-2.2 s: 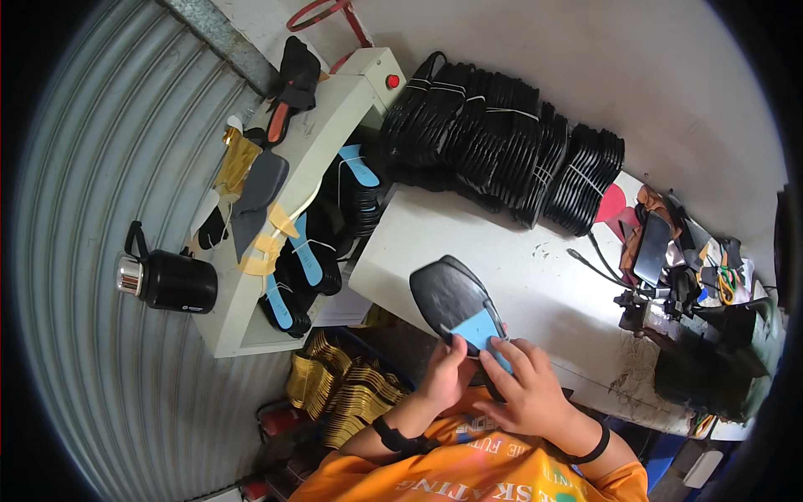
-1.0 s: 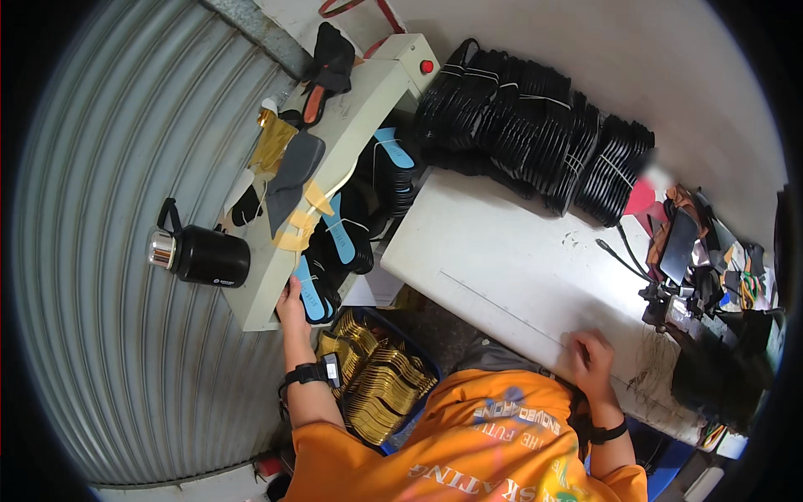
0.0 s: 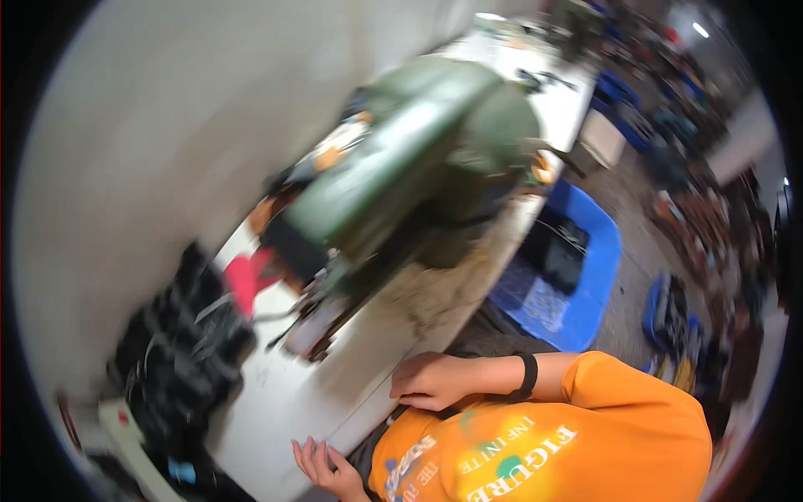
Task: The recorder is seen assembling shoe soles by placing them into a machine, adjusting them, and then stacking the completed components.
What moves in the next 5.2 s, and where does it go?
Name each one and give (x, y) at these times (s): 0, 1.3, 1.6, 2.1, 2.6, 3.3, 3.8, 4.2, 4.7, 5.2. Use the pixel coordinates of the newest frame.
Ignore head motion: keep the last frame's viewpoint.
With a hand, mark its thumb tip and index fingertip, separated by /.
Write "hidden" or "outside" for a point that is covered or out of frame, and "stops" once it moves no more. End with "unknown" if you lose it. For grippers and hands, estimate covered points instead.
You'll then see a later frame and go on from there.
bundle of black soles with blue inserts: hidden (579, 266) (580, 267) (586, 270) (588, 268) (574, 342) (470, 413) (273, 420) (268, 436) (283, 430)
pale rubber band: hidden (582, 258) (584, 259) (589, 261) (590, 262) (556, 321) (395, 388) (333, 452) (315, 454) (339, 444)
left hand: (332, 448)/(319, 443) (334, 412)/(314, 400) (327, 411)/(307, 401) (331, 408)/(313, 399) (335, 408)/(313, 397) (397, 399)/(399, 388) (405, 418)/(389, 399) (337, 465)/(312, 425) (307, 484)/(311, 425) (312, 473)/(317, 424)
right hand: (409, 401)/(403, 396) (576, 280)/(587, 283) (572, 276)/(582, 281) (582, 290)/(595, 287) (573, 294)/(591, 292) (596, 368)/(589, 360) (562, 410)/(502, 404) (384, 455)/(338, 437) (376, 448)/(323, 429) (371, 446)/(343, 431)

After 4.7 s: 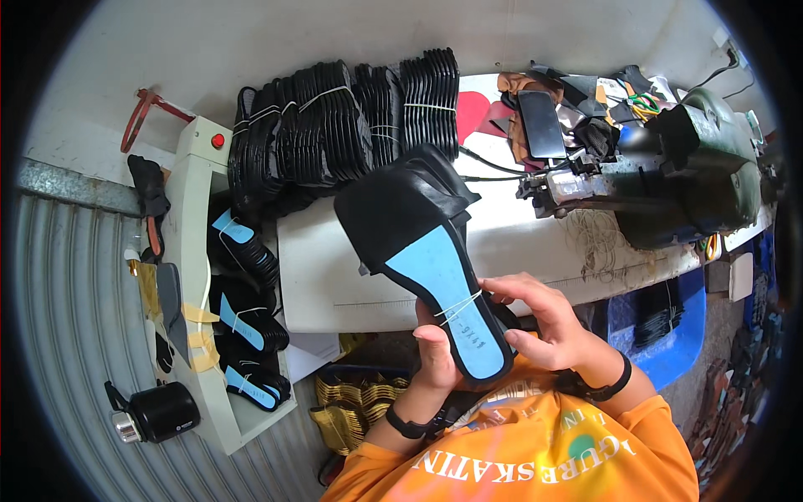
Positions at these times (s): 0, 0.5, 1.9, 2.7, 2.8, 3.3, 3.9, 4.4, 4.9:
bundle of black soles with blue inserts: (424, 255) (437, 261) (337, 284) (338, 279) (337, 280) (341, 277) (369, 265) (355, 271) (355, 271)
pale rubber band: (459, 305) (475, 313) hidden hidden hidden hidden hidden hidden hidden
left hand: (418, 334)/(457, 276) (430, 325)/(456, 280) (367, 298)/(356, 293) (359, 296)/(356, 290) (359, 297)/(356, 289) (357, 294)/(356, 286) (371, 290)/(363, 273) (432, 318)/(436, 303) (529, 259)/(531, 243)
right hand: (513, 337)/(490, 284) (506, 333)/(496, 301) (557, 272)/(560, 272) (581, 244)/(584, 241) (586, 244)/(588, 239) (575, 243)/(582, 221) (576, 243)/(584, 226) (574, 246)/(580, 231) (479, 326)/(460, 273)

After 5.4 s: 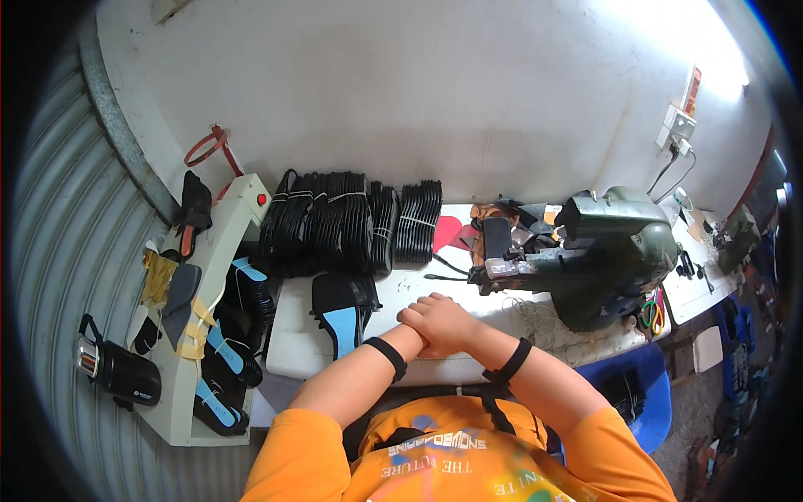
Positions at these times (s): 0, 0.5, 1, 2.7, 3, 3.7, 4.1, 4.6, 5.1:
bundle of black soles with blue inserts: (344, 319) (344, 319) (344, 319) (344, 319) (344, 319) (345, 317) (354, 330) (335, 333) (316, 338)
left hand: (489, 309)/(491, 297) (489, 286)/(489, 272) (492, 282)/(493, 270) (431, 264)/(429, 257) (436, 410)/(447, 403) (376, 372)/(333, 328) (368, 398)/(336, 353) (330, 390)/(306, 357) (301, 380)/(285, 357)
right hand: (418, 349)/(405, 323) (402, 245)/(389, 209) (435, 100)/(407, 41) (409, 70)/(368, 17) (467, 393)/(427, 390) (465, 357)/(464, 351) (492, 349)/(490, 342) stops

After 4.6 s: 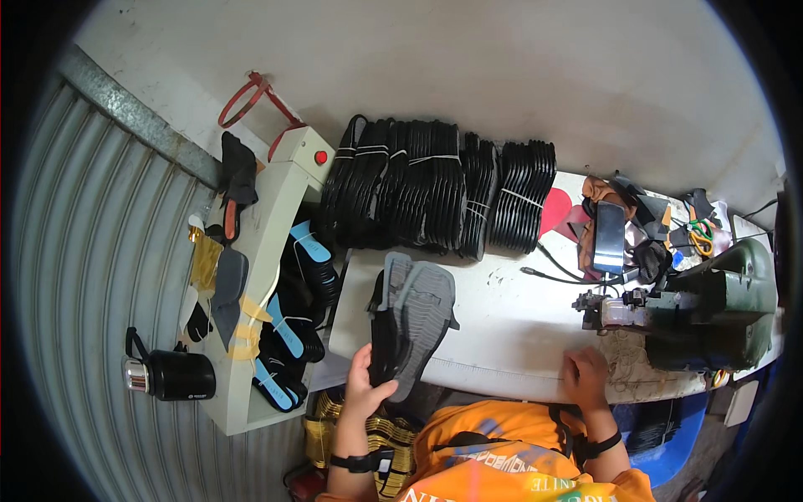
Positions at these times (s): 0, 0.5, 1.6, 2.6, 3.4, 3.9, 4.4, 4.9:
bundle of black soles with blue inserts: (409, 324) (385, 320) (384, 319) (384, 319) (384, 319) (384, 319) hidden hidden
single black sole with gray patterned underside: hidden hidden (516, 349) (554, 378) (543, 367) (564, 374) (553, 346) (565, 323)
left hand: (395, 384)/(373, 343) (365, 364)/(351, 333) (538, 401)/(538, 375) (555, 387)/(569, 364) (562, 390)/(562, 353) (575, 387)/(585, 365) (623, 372)/(616, 409) (584, 379)/(566, 366)
right hand: (570, 361)/(570, 356) (570, 362)/(571, 357) (565, 395)/(582, 337) (594, 386)/(594, 375) (566, 403)/(587, 381) (591, 382)/(577, 373) (567, 380)/(559, 361) (566, 402)/(564, 386)

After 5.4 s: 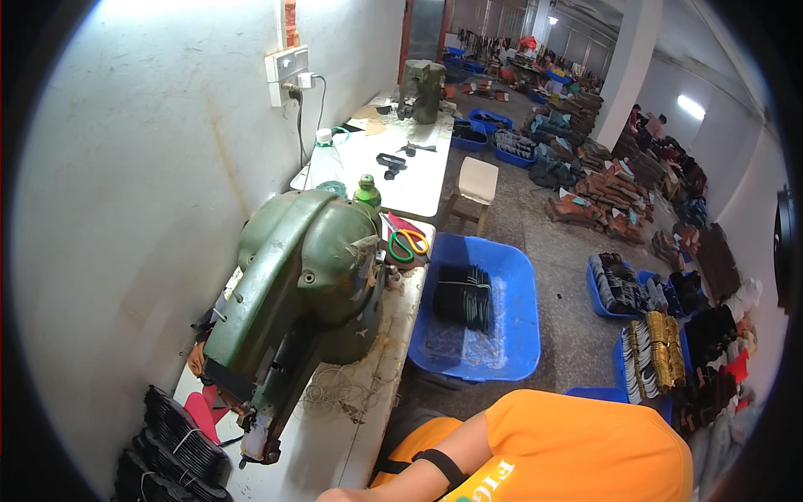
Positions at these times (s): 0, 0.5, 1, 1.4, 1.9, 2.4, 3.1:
left hand: outside outside outside/(273, 501) outside/(274, 488) outside outside/(259, 495) outside

